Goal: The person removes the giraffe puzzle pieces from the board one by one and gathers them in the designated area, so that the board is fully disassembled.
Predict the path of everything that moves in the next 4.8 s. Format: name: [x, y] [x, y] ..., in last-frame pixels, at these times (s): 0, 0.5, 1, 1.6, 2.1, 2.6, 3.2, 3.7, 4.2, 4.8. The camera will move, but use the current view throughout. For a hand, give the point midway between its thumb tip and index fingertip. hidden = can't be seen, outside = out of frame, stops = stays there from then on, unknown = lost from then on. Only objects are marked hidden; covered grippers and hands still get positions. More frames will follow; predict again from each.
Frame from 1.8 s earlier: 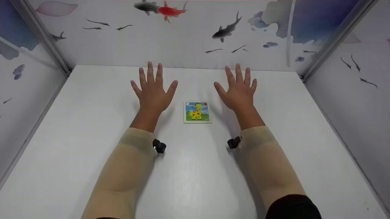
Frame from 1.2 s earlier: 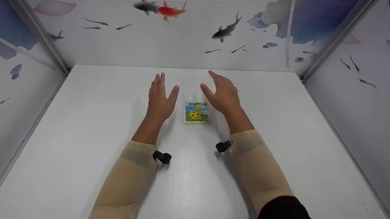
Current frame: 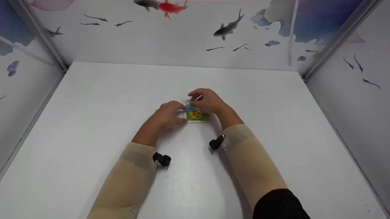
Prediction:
blue sky corner puzzle piece with white label: [189, 105] [188, 105] [188, 105] [188, 104] [190, 99] [206, 97] [217, 101] [218, 102] hidden hidden
right hand: [192, 101] [192, 103] [190, 106] [189, 106] [194, 98] [211, 93] [222, 97] [224, 97] [207, 97] [196, 103]

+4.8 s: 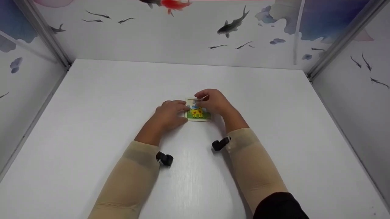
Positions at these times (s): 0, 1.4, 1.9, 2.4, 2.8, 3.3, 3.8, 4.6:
giraffe head puzzle piece: [197, 103] [197, 103] [198, 101] [201, 98] [220, 94] [233, 100] [233, 101] hidden
right hand: [198, 102] [197, 106] [200, 103] [206, 97] [225, 91] [239, 96] [238, 96] [214, 94]

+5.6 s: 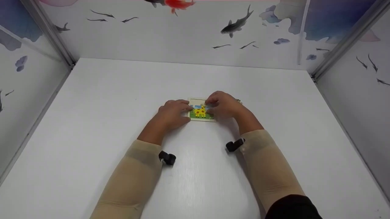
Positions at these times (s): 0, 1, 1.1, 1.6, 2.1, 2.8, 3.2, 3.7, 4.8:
blue corner puzzle piece with red mark: [210, 103] [209, 105] [209, 105] [209, 103] [210, 103] [212, 101] [220, 96] [247, 96] [248, 103]
right hand: [209, 109] [209, 110] [209, 109] [210, 105] [211, 106] [216, 100] [222, 94] [250, 93] [253, 99]

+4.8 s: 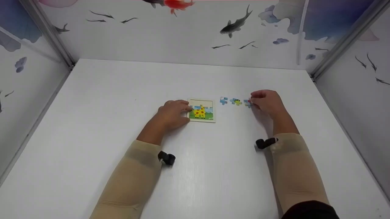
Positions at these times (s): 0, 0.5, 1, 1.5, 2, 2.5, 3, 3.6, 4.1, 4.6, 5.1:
blue and green puzzle piece with yellow patch: [194, 109] [194, 109] [194, 109] [194, 109] [193, 109] [193, 109] [194, 108] [216, 102] [224, 110] stops
right hand: [253, 98] [234, 94] [206, 97] [197, 104] [196, 110] [196, 110] [197, 107] [221, 99] [229, 104] [229, 106] [228, 103]

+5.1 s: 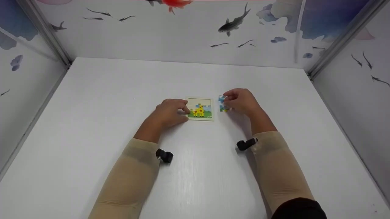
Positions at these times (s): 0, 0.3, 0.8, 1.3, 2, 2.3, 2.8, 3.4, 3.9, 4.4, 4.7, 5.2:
yellow giraffe body puzzle piece: [200, 109] [200, 109] [200, 109] [200, 109] [199, 110] [199, 109] [199, 109] [208, 101] [236, 107] stops
right hand: [226, 101] [216, 101] [202, 101] [202, 109] [201, 111] [201, 111] [201, 110] [213, 97] [239, 102] stops

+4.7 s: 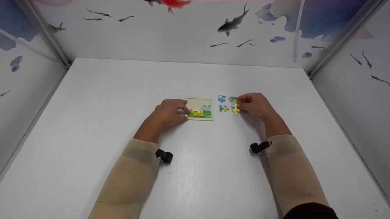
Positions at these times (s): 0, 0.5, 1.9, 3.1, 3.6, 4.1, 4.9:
right hand: [239, 104] [240, 104] [208, 105] [206, 111] stops

